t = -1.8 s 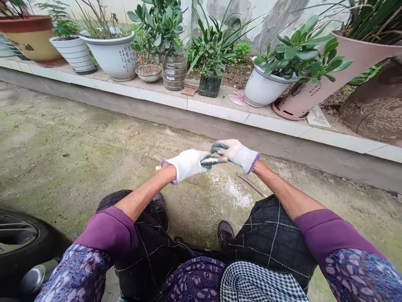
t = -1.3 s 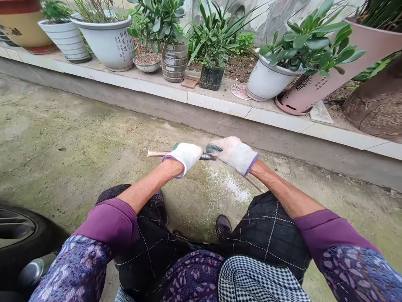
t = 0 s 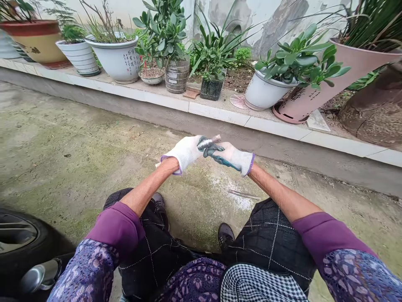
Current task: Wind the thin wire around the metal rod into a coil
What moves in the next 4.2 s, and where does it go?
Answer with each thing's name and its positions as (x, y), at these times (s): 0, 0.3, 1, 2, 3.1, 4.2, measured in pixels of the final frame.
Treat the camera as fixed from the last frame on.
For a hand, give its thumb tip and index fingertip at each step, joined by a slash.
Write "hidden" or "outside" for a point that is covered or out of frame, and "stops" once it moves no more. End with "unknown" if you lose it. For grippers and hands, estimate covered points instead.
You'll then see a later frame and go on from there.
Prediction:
wooden stick with thick silver wire winding: (190, 152) (182, 154) (186, 152) (184, 154) (196, 160) (187, 152)
brown wooden stick with thin wire band: (244, 195) (234, 194) (213, 193) (220, 195) (222, 187) (215, 196)
left hand: (204, 150)/(203, 147) (193, 151)/(194, 151) (197, 147)/(196, 146) (194, 156)/(193, 155) (199, 161)/(200, 160) (192, 151)/(192, 151)

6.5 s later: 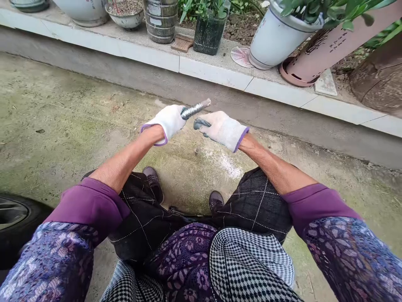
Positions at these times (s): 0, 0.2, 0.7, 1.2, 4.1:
wooden stick with thick silver wire winding: (178, 117) (180, 129) hidden hidden (183, 135)
brown wooden stick with thin wire band: (197, 152) (199, 154) (198, 162) (190, 160) (205, 163)
left hand: (185, 121)/(186, 119) (184, 131)/(185, 132) unknown
right hand: (198, 128)/(199, 132) (206, 124)/(206, 128) (196, 131)/(193, 136) (205, 131)/(203, 133) (209, 125)/(207, 129)

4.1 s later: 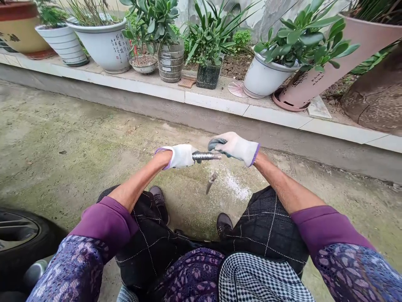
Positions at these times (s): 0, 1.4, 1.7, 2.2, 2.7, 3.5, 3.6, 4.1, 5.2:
wooden stick with thick silver wire winding: (190, 156) (176, 146) (186, 161) (184, 148) (185, 162) (193, 151) (189, 149) (188, 170) (192, 158)
brown wooden stick with thin wire band: (210, 183) (195, 181) (206, 174) (195, 175) (202, 188) (181, 184) (177, 189) (217, 182) (218, 172)
left hand: (190, 162)/(188, 163) (186, 150)/(189, 149) (190, 165)/(191, 165) (189, 154)/(194, 151) (185, 164)/(186, 166) (197, 158)/(200, 156) (193, 154)/(195, 153) (187, 174)/(188, 173) (196, 163)/(197, 162)
right hand: (212, 148)/(211, 151) (203, 156)/(201, 160) (207, 154)/(206, 158) (198, 158)/(197, 161) (203, 167)/(202, 170) (206, 152)/(207, 157) (204, 156)/(204, 159) (204, 163)/(204, 167) (211, 160)/(212, 162)

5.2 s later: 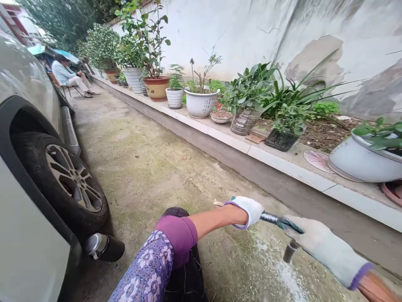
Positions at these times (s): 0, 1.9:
wooden stick with thick silver wire winding: (252, 213) (267, 214)
brown wooden stick with thin wire band: (290, 250) (307, 244)
left hand: (257, 221)/(257, 221) (272, 219)/(278, 220)
right hand: (282, 229)/(281, 232) (296, 218)/(290, 220)

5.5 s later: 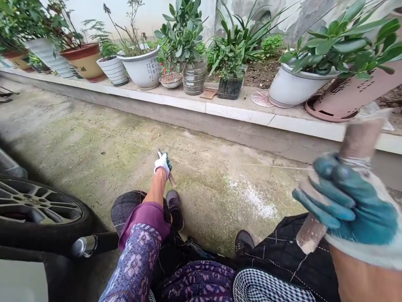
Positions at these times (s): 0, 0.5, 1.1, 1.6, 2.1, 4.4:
wooden stick with thick silver wire winding: hidden hidden (223, 167) (217, 176) (217, 176) hidden
brown wooden stick with thin wire band: (339, 185) (323, 136) (251, 153) (250, 156) (261, 160) (181, 198)
right hand: (324, 169)/(332, 183) (312, 123)/(332, 139) (236, 146)/(245, 149) (236, 144)/(244, 145) (245, 148)/(255, 149) (205, 180)/(203, 182)

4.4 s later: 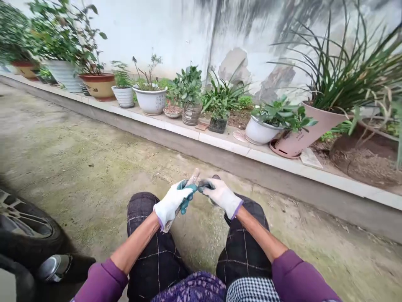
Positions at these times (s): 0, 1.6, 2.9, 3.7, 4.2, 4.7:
wooden stick with thick silver wire winding: hidden hidden (225, 192) (230, 197) (230, 199) (227, 198)
brown wooden stick with thin wire band: (183, 197) (198, 170) (195, 169) (205, 170) (202, 175) (193, 176)
left hand: (197, 187)/(192, 189) (206, 174)/(206, 174) (210, 173)/(209, 174) (212, 176)/(211, 176) (205, 178)/(205, 179) (198, 178)/(198, 179)
right hand: (201, 186)/(199, 188) (219, 176)/(217, 180) (216, 173)/(215, 177) (221, 165)/(218, 168) (216, 170)/(214, 174) (210, 174)/(210, 179)

